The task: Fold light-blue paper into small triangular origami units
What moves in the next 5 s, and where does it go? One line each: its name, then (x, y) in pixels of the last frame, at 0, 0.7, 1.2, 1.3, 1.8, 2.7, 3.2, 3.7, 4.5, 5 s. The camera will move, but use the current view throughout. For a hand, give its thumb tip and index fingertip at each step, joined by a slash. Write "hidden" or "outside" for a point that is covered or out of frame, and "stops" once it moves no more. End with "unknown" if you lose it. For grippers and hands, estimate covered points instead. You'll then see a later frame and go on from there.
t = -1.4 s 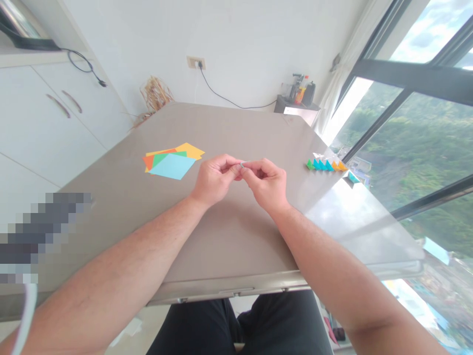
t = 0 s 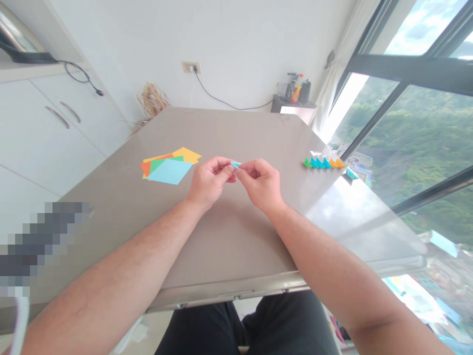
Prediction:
small light-blue origami boat: (235, 165) (236, 166) (237, 173) (235, 175) (238, 166) stops
left hand: (238, 166)/(237, 166) (237, 166)/(235, 170) (236, 166)/(235, 171) (235, 166)/(234, 171) (240, 171)/(236, 175) (242, 174)/(237, 179) (238, 169)/(235, 168) (242, 173)/(237, 170) (239, 172)/(235, 167) (241, 175)/(240, 168)

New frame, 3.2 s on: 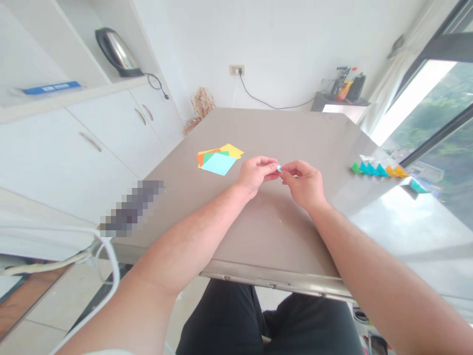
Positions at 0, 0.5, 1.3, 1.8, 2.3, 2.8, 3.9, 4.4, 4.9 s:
left hand: (280, 166)/(276, 164) (283, 170)/(278, 167) (281, 168)/(277, 164) (283, 171)/(282, 164) (280, 172)/(276, 168) (283, 171)/(279, 166) (286, 174)/(283, 171) (280, 172)/(281, 161) (282, 168)/(277, 168)
right hand: (282, 173)/(281, 172) (282, 171)/(280, 170) (282, 171)/(286, 169) (283, 171)/(286, 168) (285, 174)/(286, 171) (283, 172)/(288, 168) (288, 176)/(291, 173) (279, 170)/(283, 172) (282, 171)/(280, 170)

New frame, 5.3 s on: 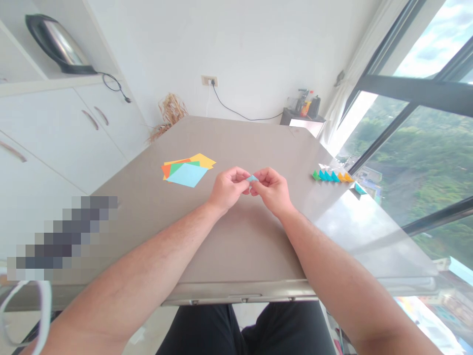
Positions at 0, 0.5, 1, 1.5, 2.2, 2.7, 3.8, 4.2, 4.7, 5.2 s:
left hand: (251, 184)/(251, 180) (248, 183)/(246, 176) (252, 182)/(250, 178) (248, 185)/(247, 179) (249, 185)/(248, 178) (246, 180)/(244, 176) (246, 181)/(246, 182) (242, 171)/(237, 172) (247, 175)/(245, 176) (248, 173)/(241, 174)

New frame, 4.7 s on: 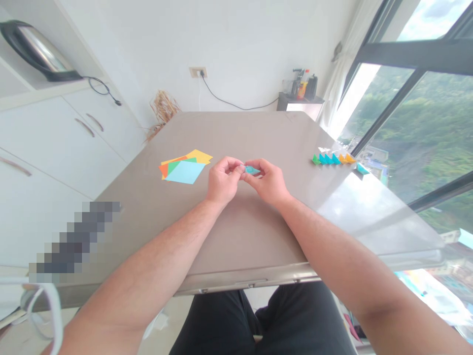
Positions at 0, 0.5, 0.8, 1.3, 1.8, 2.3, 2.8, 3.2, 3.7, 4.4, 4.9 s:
small light-blue origami boat: (251, 171) (251, 167) (251, 167) (246, 166) (246, 164) (244, 164) (245, 167) (247, 169) (247, 170) (249, 170) (245, 169)
left hand: (244, 166)/(241, 167) (244, 164)/(238, 166) (243, 162)/(238, 164) (246, 163)/(242, 169) (246, 165)/(244, 168) (247, 166)/(244, 172) (244, 161)/(244, 161) (246, 168)/(247, 161) (246, 168)/(248, 161) (248, 171)/(251, 165) (241, 164)/(244, 162)
right hand: (240, 175)/(245, 168) (243, 169)/(249, 170) (244, 170)/(249, 170) (244, 170)/(247, 175) (244, 170)/(246, 176) (246, 170)/(247, 177) (246, 171)/(245, 170) (252, 170)/(249, 175) (251, 171)/(250, 175) (253, 171)/(251, 178) (250, 174)/(248, 172)

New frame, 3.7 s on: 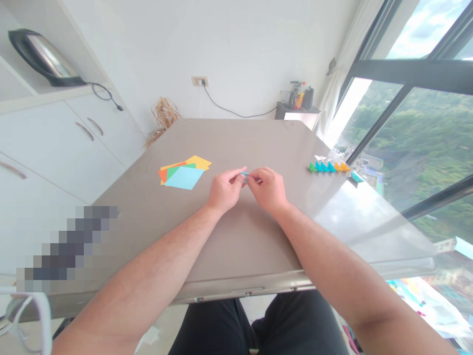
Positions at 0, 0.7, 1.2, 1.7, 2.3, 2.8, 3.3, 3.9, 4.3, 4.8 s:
small light-blue origami boat: (245, 177) (248, 176) (244, 176) (249, 166) (353, 177) (351, 174) (350, 175) (350, 176) (348, 176) (351, 179)
left hand: (245, 175)/(247, 168) (246, 177)/(250, 172) (240, 171)/(243, 169) (239, 171)/(241, 168) (249, 183)/(248, 181) (248, 183)/(247, 182) (248, 184)/(247, 182) (248, 183)/(248, 182) (249, 184)/(248, 182) (242, 180)/(243, 179)
right hand: (250, 178)/(248, 181) (251, 178)/(249, 184) (248, 181)/(247, 178) (262, 172)/(257, 177) (362, 185)/(355, 182) (357, 182)/(351, 180) (358, 182)/(351, 180) (357, 182)/(352, 179) (359, 181)/(353, 179) (273, 186)/(271, 188)

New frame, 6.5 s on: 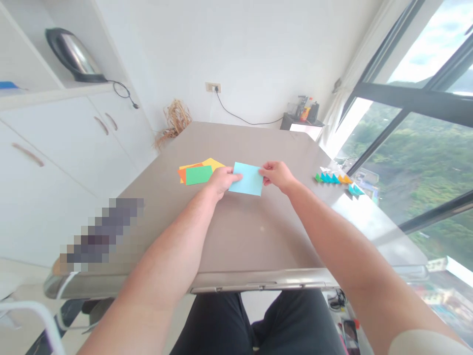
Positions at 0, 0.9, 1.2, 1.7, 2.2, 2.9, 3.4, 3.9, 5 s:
light-blue paper sheet: (247, 178) (266, 179) (272, 177) (269, 178) (269, 179) (267, 179) (272, 200) (273, 187) (270, 187)
left hand: (245, 177)/(243, 175) (257, 185)/(258, 179) (260, 174)/(255, 177) (257, 176)/(252, 177) (258, 176)/(252, 177) (255, 176)/(251, 177) (263, 189)/(259, 191) (266, 181)/(259, 186) (260, 173)/(254, 182)
right hand: (260, 173)/(261, 174) (270, 182)/(272, 186) (274, 178)/(276, 183) (272, 180)/(276, 184) (272, 180)/(276, 184) (274, 178)/(276, 175) (266, 192)/(269, 196) (270, 179)/(274, 184) (269, 179)/(272, 185)

